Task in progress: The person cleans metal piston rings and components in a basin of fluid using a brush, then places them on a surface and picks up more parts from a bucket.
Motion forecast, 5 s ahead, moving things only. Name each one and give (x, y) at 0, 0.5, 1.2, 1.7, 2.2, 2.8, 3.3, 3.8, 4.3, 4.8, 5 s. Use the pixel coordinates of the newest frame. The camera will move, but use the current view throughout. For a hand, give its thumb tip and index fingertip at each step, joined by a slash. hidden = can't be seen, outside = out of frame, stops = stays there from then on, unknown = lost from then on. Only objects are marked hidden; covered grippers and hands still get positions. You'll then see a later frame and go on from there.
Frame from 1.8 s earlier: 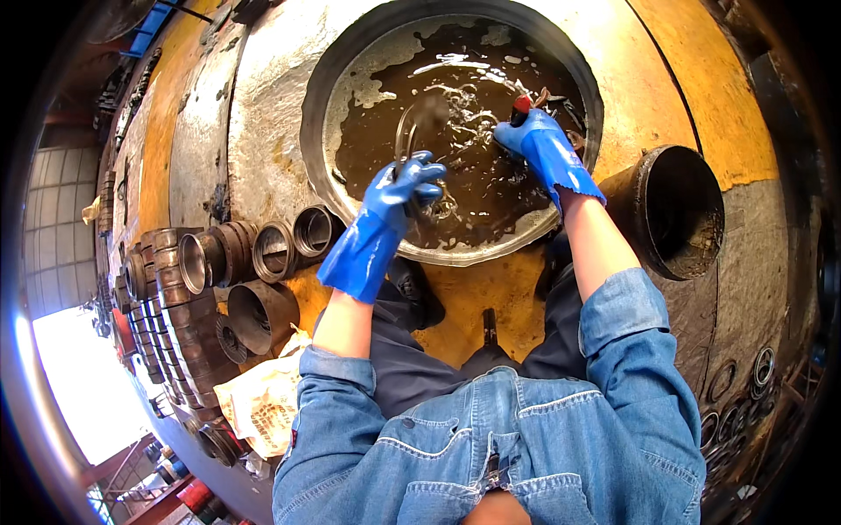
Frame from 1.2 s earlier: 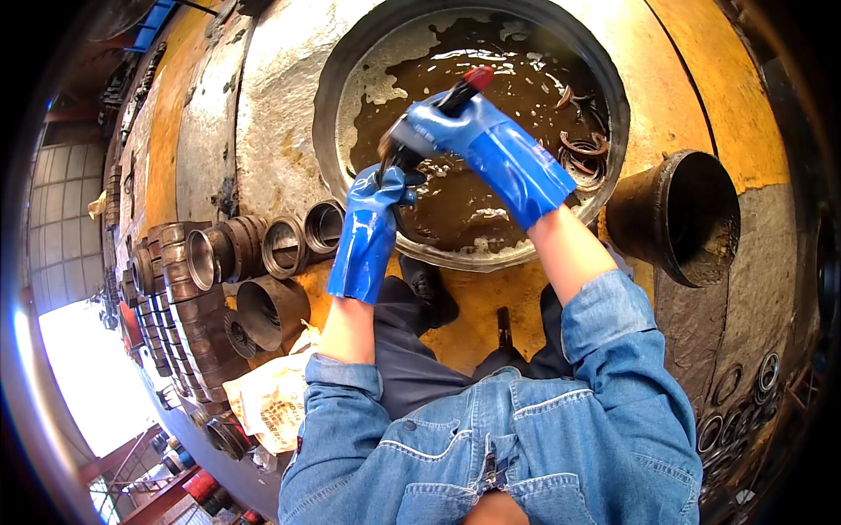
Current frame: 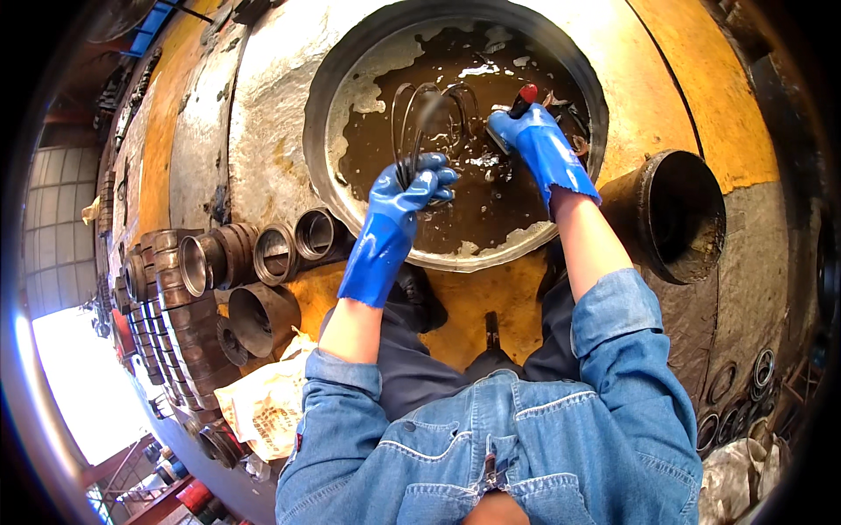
bunch of metal piston rings: (431, 134) (407, 179) (414, 179) (411, 166) (448, 173) (427, 184) (418, 181) stops
brush with red-tipped black handle: (511, 121) (444, 120) (444, 118) (495, 125) (500, 127) (503, 130) (452, 120) (470, 128) (483, 129) (460, 125) (416, 145)
left hand: (434, 170)/(439, 159) (377, 171)/(381, 168) (383, 167)/(390, 164) (383, 168)/(396, 162) (405, 178)/(412, 160) (397, 166)/(403, 164) (399, 174)/(404, 164) (396, 178)/(403, 169) (386, 164)/(398, 168) (389, 160)/(397, 158) (394, 168)/(399, 153)
right hand: (499, 118)/(507, 127) (428, 128)/(433, 141) (431, 120)/(442, 136) (474, 131)/(482, 136) (498, 134)/(505, 134) (491, 127)/(500, 136) (439, 116)/(443, 129) (461, 127)/(472, 132) (472, 130)/(487, 134) (440, 138)/(438, 138) (405, 145)/(401, 140)

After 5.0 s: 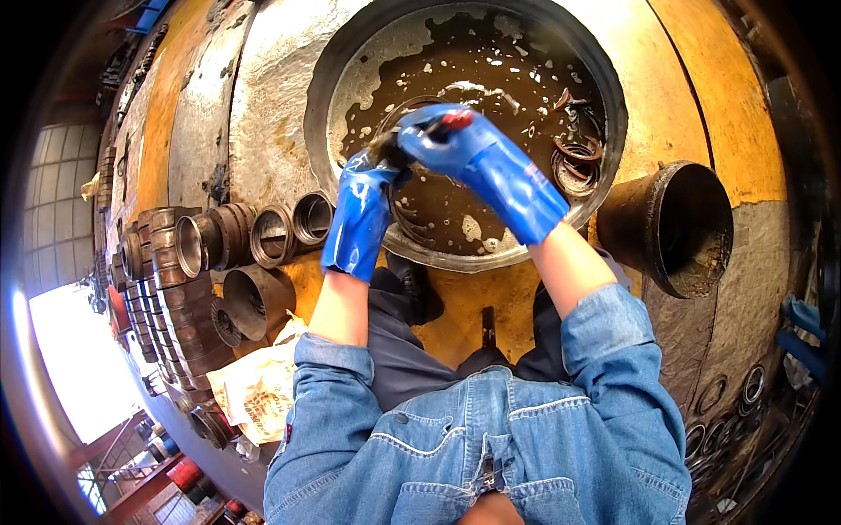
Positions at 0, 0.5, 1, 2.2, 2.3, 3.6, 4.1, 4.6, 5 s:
bunch of metal piston rings: (418, 168) (410, 175) (427, 171) (425, 163) (423, 164) (405, 183) (414, 178) (443, 128) (428, 170)
brush with red-tipped black handle: (420, 138) (419, 122) (497, 124) (449, 96) (481, 100) (405, 137) (445, 113) (535, 112) (507, 107)
left hand: (396, 160)/(402, 144) (402, 164)/(404, 152) (380, 143)/(403, 146) (385, 155)/(385, 145) (386, 154)/(386, 145) (379, 168)/(386, 162) (390, 164)/(398, 158) (452, 168)/(460, 154) (387, 154)/(403, 153)
right hand: (409, 137)/(406, 131) (410, 122)/(413, 121) (482, 129)/(494, 134) (423, 103)/(423, 106) (460, 97)/(462, 105) (392, 138)/(396, 138) (424, 120)/(431, 131) (524, 108)/(527, 119) (494, 101)/(495, 122)

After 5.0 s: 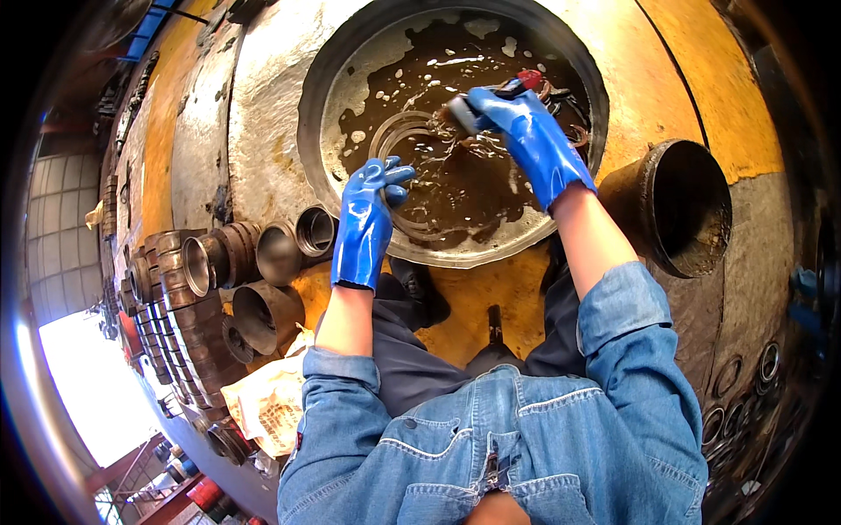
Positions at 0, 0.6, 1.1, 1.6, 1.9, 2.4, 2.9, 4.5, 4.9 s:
bunch of metal piston rings: (418, 173) (405, 179) (421, 174) (439, 140) (403, 172) (409, 171) (417, 170) (405, 177) (408, 171)
brush with red-tipped black handle: (486, 104) (421, 119) (490, 128) (520, 111) (465, 105) (462, 99) (489, 121) (460, 111) (437, 134)
left hand: (377, 161)/(393, 159) (383, 165)/(388, 159) (394, 155)/(407, 157) (412, 153)/(427, 145) (374, 158)/(380, 156) (377, 166)/(383, 163) (395, 161)/(404, 158) (389, 173)/(391, 160) (383, 152)/(401, 144)
right hand: (473, 99)/(477, 120) (408, 110)/(412, 119) (478, 131)/(488, 134) (504, 114)/(515, 118) (450, 102)/(456, 119) (442, 95)/(441, 109) (475, 122)/(482, 132) (441, 108)/(447, 123) (428, 141)/(430, 132)

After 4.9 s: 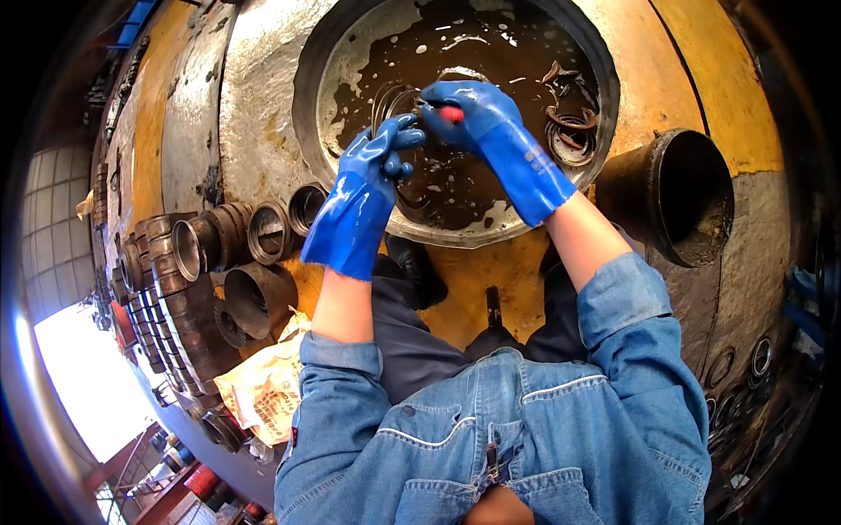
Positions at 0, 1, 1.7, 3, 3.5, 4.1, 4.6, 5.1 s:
bunch of metal piston rings: (410, 147) (424, 103) (419, 147) (416, 146) (379, 121) (435, 150) (436, 152) (402, 162)
brush with red-tipped black handle: (440, 110) (455, 138) (444, 123) (512, 77) (506, 65) (511, 59) (442, 144) (447, 149)
left hand: (384, 127)/(402, 119) (391, 119)/(419, 112) (387, 125)/(434, 131) (358, 85)/(413, 111) (303, 53)/(340, 63) (392, 136)/(386, 130) (395, 144)/(403, 96) (361, 148)/(372, 141)
right hand: (431, 116)/(433, 108) (428, 142)/(434, 154) (442, 118)/(431, 96) (507, 83)/(509, 90) (500, 78)/(510, 76) (500, 69)/(501, 68) (435, 170)/(439, 162) (440, 154)/(452, 153)

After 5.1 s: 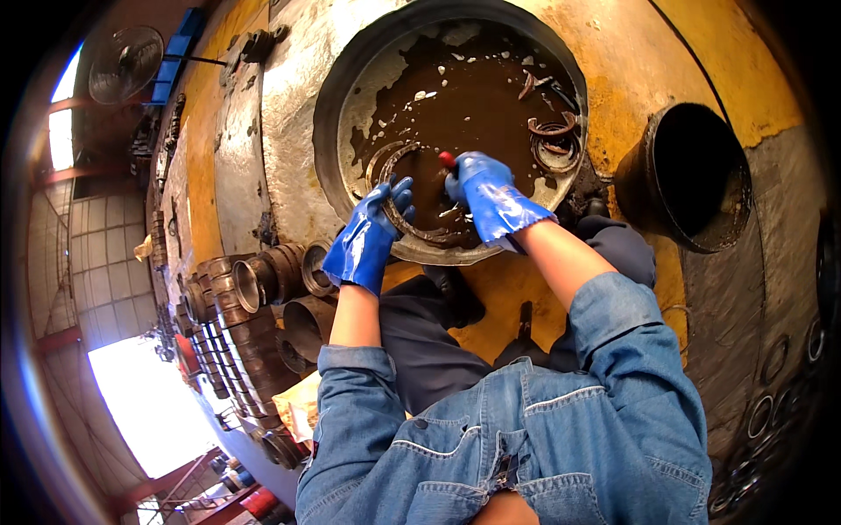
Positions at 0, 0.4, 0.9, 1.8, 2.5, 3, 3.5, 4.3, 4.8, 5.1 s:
bunch of metal piston rings: (420, 193) (414, 190) (422, 183) (413, 189) (424, 183) (417, 189) (424, 184) (424, 181) (428, 158) (440, 170)
brush with red-tipped black handle: (455, 176) (403, 152) (476, 131) (445, 231) (388, 146) (436, 227) (444, 161) (402, 129) (489, 127) (499, 133)
left hand: (382, 185)/(392, 178) (398, 191)/(405, 176) (391, 178)/(408, 170) (394, 186)/(409, 175) (368, 160)/(401, 157) (386, 181)/(406, 172) (366, 169)/(385, 158) (355, 159)/(404, 154) (417, 160)/(438, 155) (418, 174)/(436, 162)
right hand: (448, 182)/(461, 179) (391, 156)/(403, 161) (461, 130)/(480, 133) (433, 238)/(428, 229) (378, 157)/(394, 160) (426, 234)/(423, 223) (430, 182)/(437, 180) (389, 138)/(402, 142) (469, 128)/(487, 135) (481, 135)/(498, 143)

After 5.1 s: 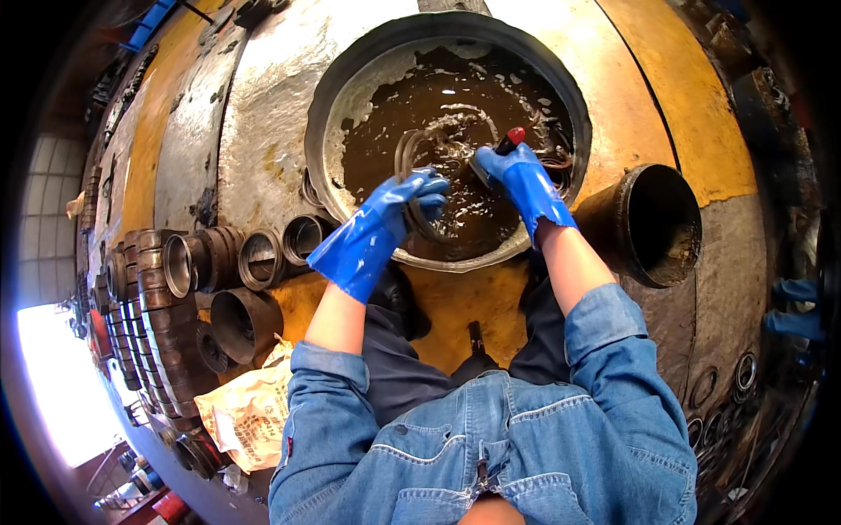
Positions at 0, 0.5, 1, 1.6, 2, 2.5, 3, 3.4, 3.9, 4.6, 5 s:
bunch of metal piston rings: (436, 177) (412, 190) (417, 184) (402, 191) (399, 193) (402, 189) (409, 185) (443, 165) (413, 198) (403, 199) (411, 192)
brush with red-tipped black handle: (497, 155) (430, 132) (443, 127) (408, 146) (414, 139) (404, 141) (467, 133) (497, 127) (467, 126) (399, 152) (470, 137)
left hand: (417, 176)/(431, 169) (399, 187)/(403, 174) (405, 183)/(408, 169) (376, 173)/(389, 172) (378, 178)/(383, 174) (379, 182)/(385, 175) (382, 175)/(387, 168) (436, 164)/(444, 160) (385, 177)/(395, 177) (389, 181)/(396, 172) (382, 172)/(390, 171)
right hand: (482, 153)/(491, 164) (422, 131)/(425, 141) (451, 110)/(457, 119) (395, 146)/(402, 153) (394, 142)/(397, 150) (390, 138)/(397, 150) (458, 129)/(459, 141) (490, 122)/(492, 133) (452, 121)/(446, 129) (387, 152)/(394, 159) (458, 138)/(470, 139)

